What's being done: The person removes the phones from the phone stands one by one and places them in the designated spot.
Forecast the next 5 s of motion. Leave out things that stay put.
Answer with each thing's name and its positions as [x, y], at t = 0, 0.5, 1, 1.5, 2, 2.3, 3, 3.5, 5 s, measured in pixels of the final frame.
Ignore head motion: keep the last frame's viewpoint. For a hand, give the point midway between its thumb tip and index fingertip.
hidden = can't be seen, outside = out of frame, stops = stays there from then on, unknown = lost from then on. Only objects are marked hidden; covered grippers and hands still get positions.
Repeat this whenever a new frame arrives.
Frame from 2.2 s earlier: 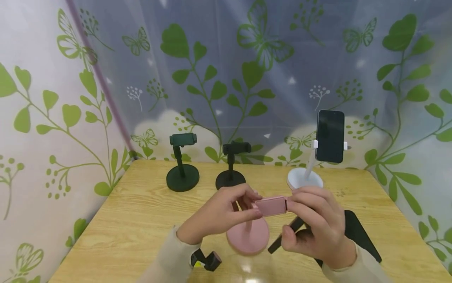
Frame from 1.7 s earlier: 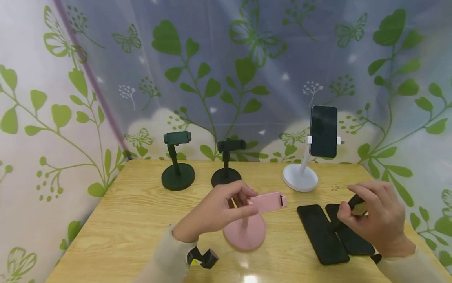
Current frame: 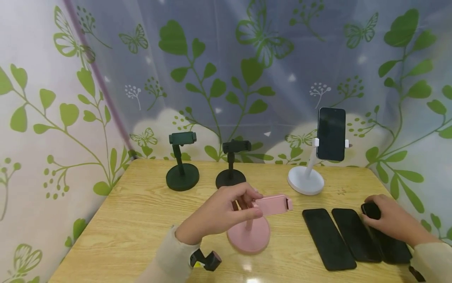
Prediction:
pink phone stand: [249, 224] [250, 224] [249, 224] [249, 224] [249, 224] [249, 224] [249, 223] [254, 225] [270, 170]
left hand: [260, 203] [260, 204] [260, 204] [260, 204] [260, 204] [260, 204] [259, 207] [266, 206] [271, 154]
right hand: [354, 206] [349, 210] [349, 209] [350, 197] [319, 181] [305, 191] [297, 200] [308, 196] [329, 192]

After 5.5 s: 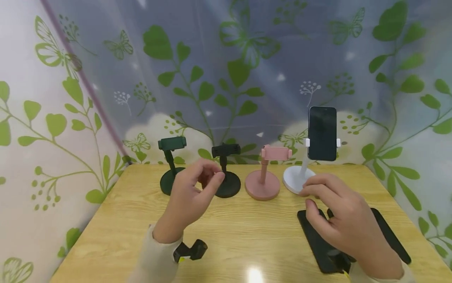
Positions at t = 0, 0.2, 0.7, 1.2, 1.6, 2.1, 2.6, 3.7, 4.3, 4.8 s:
white phone stand: [304, 167] [304, 167] [304, 167] [304, 167] [304, 167] [303, 167] [315, 173] [276, 207] [245, 241] [242, 242]
black smartphone with light blue edge: [322, 134] [322, 134] [322, 134] [322, 134] [322, 134] [321, 134] [326, 137] [285, 160] [243, 197] [249, 198]
left hand: [224, 174] [218, 177] [217, 180] [217, 181] [213, 182] [216, 184] [219, 187] [226, 192] [223, 208] [235, 212]
right hand: [300, 195] [296, 195] [290, 194] [289, 187] [318, 159] [329, 144] [321, 151] [296, 169] [259, 206] [255, 201]

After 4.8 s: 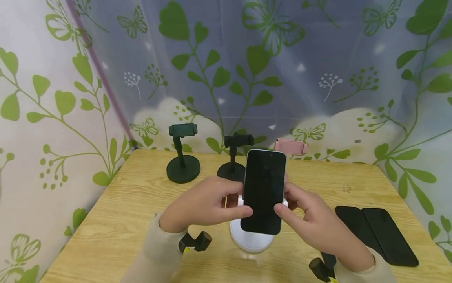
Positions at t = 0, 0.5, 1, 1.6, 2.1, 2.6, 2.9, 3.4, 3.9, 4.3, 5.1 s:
white phone stand: [251, 235] [251, 235] [249, 236] [250, 236] [249, 238] [251, 239] [248, 239] [246, 237] [245, 234] [245, 231] [249, 226]
black smartphone with light blue edge: [263, 192] [266, 195] [264, 192] [263, 195] [263, 198] [263, 198] [264, 198] [263, 199] [265, 200] [266, 201] [268, 206]
left hand: [248, 206] [249, 211] [239, 205] [244, 207] [240, 209] [240, 206] [245, 207] [248, 206] [246, 209] [246, 209] [250, 205]
right hand: [270, 195] [272, 203] [271, 189] [245, 157] [242, 166] [241, 167] [243, 167] [241, 169] [242, 168] [242, 167] [248, 166]

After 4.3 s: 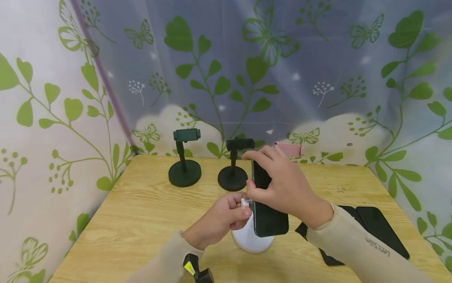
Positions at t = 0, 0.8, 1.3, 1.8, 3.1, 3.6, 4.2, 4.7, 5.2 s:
white phone stand: [249, 227] [253, 222] [253, 217] stops
black smartphone with light blue edge: [269, 197] [273, 202] [291, 212] [311, 234] [299, 233] [296, 232] [294, 230] [295, 230] [300, 231]
left hand: [250, 207] [253, 203] [253, 195] [255, 196] stops
right hand: [245, 168] [252, 166] [276, 178] [298, 209] [277, 205] [274, 206] [271, 204] [271, 204] [275, 206]

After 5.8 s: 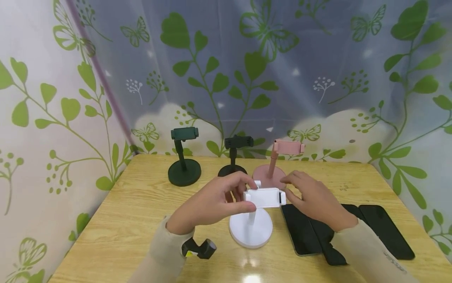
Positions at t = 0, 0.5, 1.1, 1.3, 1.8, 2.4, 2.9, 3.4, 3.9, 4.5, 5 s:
white phone stand: [252, 217] [254, 215] [254, 214] [254, 213] [255, 213] [255, 213] [255, 213] [274, 220] [318, 197] [335, 171] [322, 168]
left hand: [254, 196] [254, 193] [253, 193] [252, 193] [253, 193] [253, 193] [253, 192] [252, 188] [251, 187] [252, 191] [254, 193]
right hand: [279, 186] [281, 176] [274, 186] [271, 189] [273, 192] [271, 191] [270, 190] [279, 183] [343, 154] [357, 140] [341, 142]

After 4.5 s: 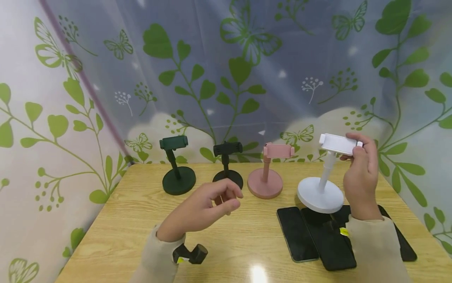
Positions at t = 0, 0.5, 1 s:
white phone stand: [326, 173] [314, 170] [309, 170]
right hand: [347, 140] [332, 143] [328, 144]

